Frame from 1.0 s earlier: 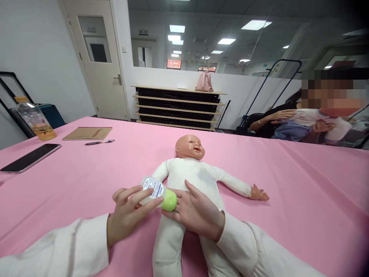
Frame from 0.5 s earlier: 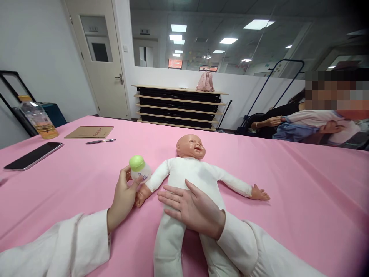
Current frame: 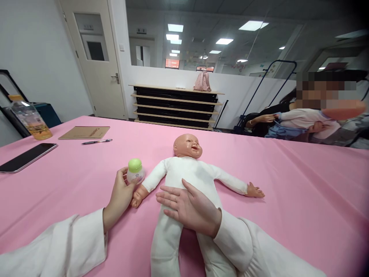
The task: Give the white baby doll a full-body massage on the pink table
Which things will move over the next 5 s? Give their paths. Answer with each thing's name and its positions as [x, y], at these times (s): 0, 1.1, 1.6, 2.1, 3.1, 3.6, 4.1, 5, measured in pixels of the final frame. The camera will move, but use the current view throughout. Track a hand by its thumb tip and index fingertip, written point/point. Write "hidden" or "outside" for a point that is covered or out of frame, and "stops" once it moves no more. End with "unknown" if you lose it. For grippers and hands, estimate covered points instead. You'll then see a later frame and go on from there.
right hand: [180, 178]/[159, 188] [180, 179]/[161, 189] [180, 180]/[161, 191] [180, 179]/[160, 189] [181, 177]/[166, 180] [206, 140]/[201, 136] [192, 139]/[190, 134] [195, 142]/[192, 135]

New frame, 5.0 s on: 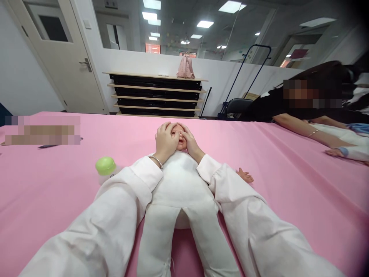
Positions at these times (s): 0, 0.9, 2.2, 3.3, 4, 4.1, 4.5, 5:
left hand: [176, 131]/[177, 124] [173, 130]/[173, 123] [174, 130]/[172, 123] [170, 127]/[172, 123] [167, 127]/[172, 123] [167, 127]/[172, 123] [172, 129]/[172, 123] [172, 128]/[172, 123]

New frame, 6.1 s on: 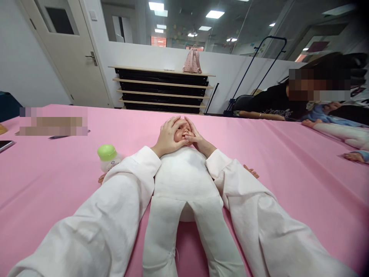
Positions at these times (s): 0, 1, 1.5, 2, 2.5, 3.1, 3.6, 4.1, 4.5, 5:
left hand: [189, 140]/[186, 123] [191, 143]/[186, 123] [187, 137]/[185, 122] [187, 139]/[185, 120] [190, 142]/[186, 120] [187, 137]/[185, 121] [187, 138]/[186, 122] [190, 141]/[186, 122] [184, 134]/[185, 122] [188, 139]/[186, 122]
right hand: [184, 136]/[184, 116] [186, 143]/[185, 117] stops

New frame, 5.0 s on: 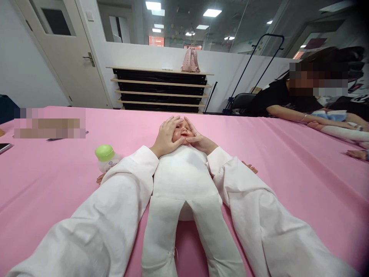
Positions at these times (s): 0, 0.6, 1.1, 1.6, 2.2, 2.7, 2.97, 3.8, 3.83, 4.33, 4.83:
left hand: [186, 138]/[184, 121] [188, 139]/[183, 121] [183, 135]/[183, 121] [178, 127]/[181, 123] [178, 127]/[181, 122] [176, 127]/[180, 123] [175, 129]/[178, 123] [166, 146]/[171, 131] [166, 146]/[171, 131] [163, 147]/[168, 133] unknown
right hand: [186, 140]/[184, 117] [185, 141]/[184, 116] [186, 138]/[184, 116] [189, 129]/[184, 117] [188, 130]/[184, 117] [187, 129]/[183, 118] [187, 127]/[184, 120] [189, 146]/[190, 131] [190, 146]/[190, 131] [194, 148]/[190, 134] [195, 148]/[191, 135]

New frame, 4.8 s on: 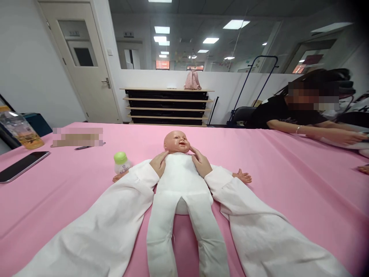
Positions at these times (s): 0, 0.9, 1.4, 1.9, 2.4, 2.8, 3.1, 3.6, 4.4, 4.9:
small lotion bottle with green cap: [122, 163] [122, 163] [122, 163] [121, 163] [124, 161] [144, 176] [138, 169] [120, 160] [117, 164] [117, 164]
right hand: [192, 156]/[189, 145] [165, 187]/[155, 183] [165, 191]/[153, 194] [165, 185]/[152, 181] [168, 172]/[153, 179] stops

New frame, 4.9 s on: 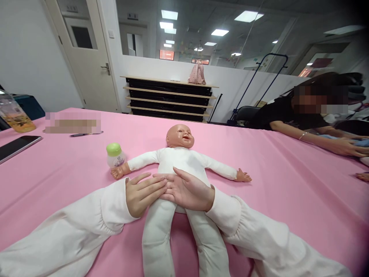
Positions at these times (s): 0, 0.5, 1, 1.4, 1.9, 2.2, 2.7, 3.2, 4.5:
left hand: [154, 192]/[167, 187] [160, 198]/[174, 190] [163, 201]/[178, 196] [162, 207]/[172, 205] [179, 176]/[189, 166] [178, 173]/[183, 159] [178, 182]/[188, 175] [175, 183]/[185, 180] [175, 188]/[185, 182]
right hand: [171, 167]/[154, 175] [170, 167]/[151, 174] [170, 168]/[151, 174] [173, 165]/[161, 169] [179, 168]/[170, 159] [181, 166]/[173, 157] [184, 168]/[175, 162] [191, 165]/[177, 166] [185, 168]/[173, 164]

